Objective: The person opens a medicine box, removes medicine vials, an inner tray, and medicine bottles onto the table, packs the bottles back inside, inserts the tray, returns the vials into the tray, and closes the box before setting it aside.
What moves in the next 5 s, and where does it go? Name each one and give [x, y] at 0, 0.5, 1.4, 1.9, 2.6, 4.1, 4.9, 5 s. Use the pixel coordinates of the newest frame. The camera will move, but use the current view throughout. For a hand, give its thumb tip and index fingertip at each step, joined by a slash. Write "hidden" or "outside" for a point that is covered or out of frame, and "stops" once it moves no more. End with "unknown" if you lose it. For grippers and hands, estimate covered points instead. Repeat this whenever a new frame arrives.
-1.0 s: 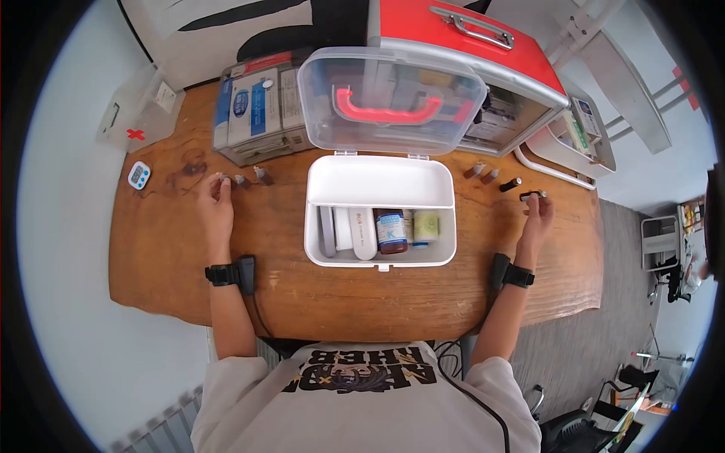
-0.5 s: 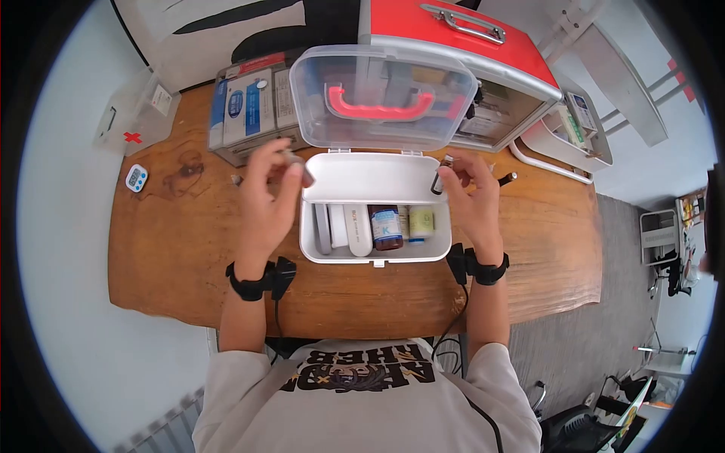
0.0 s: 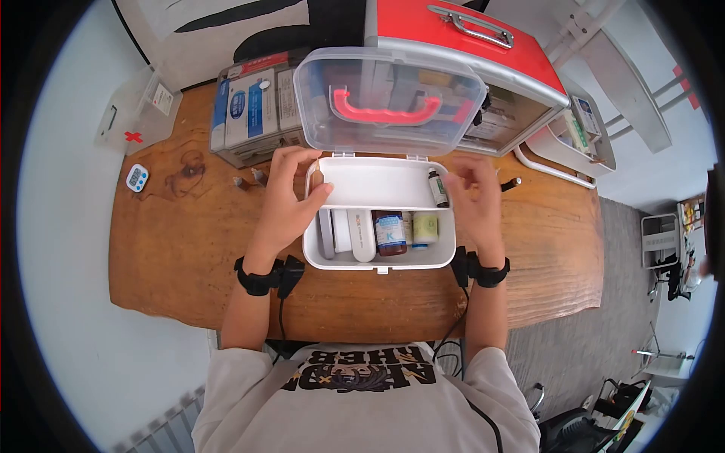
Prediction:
brown medicine vial: [241, 183] [241, 183] [235, 181] [323, 176] [333, 188] stops
brown medicine vial: [259, 177] [259, 177] [259, 177] [259, 177] hidden [348, 186] stops
small dark bottle with black cap: [511, 185] [511, 185] [494, 176] [424, 179] [425, 187] stops
brown medicine vial: [490, 176] [490, 176] [490, 176] [490, 176] [494, 174] [408, 190] stops
left hand: [326, 184]/[323, 158] [320, 189]/[321, 173] [239, 182]/[235, 168] [321, 180]/[321, 152] [261, 172]/[255, 158] [346, 186]/[357, 168] [347, 206]/[359, 185] [345, 206]/[356, 184]
right hand: [448, 178]/[453, 166] [533, 187]/[536, 190] [500, 171]/[505, 161] [423, 187]/[426, 169] [490, 175]/[497, 164] [429, 188]/[427, 173] [477, 172]/[478, 162] [487, 166]/[490, 154]

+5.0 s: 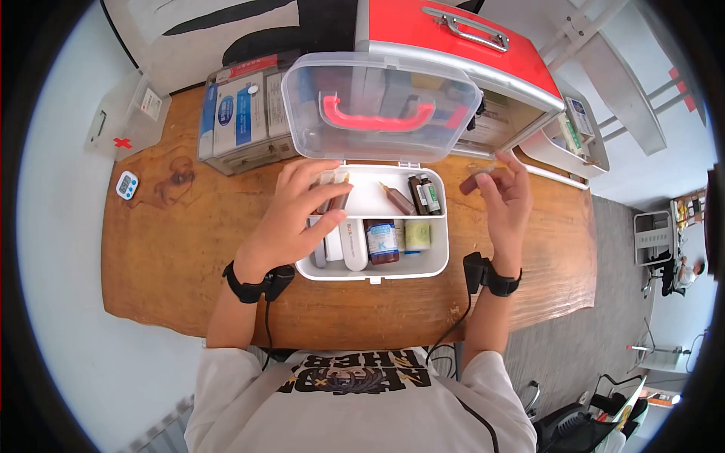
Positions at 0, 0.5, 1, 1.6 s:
brown medicine vial: [472, 181] [371, 190] [392, 196] hidden
clear medicine box lid with red handle: [381, 108] [381, 108] [380, 109] [376, 227]
left hand: [337, 215]/[348, 193] [294, 191]/[296, 189] [276, 175]/[279, 137] [304, 250]/[308, 197]
right hand: [480, 172]/[484, 160] [365, 197]/[363, 178] [455, 157]/[463, 144] [470, 219]/[458, 185]

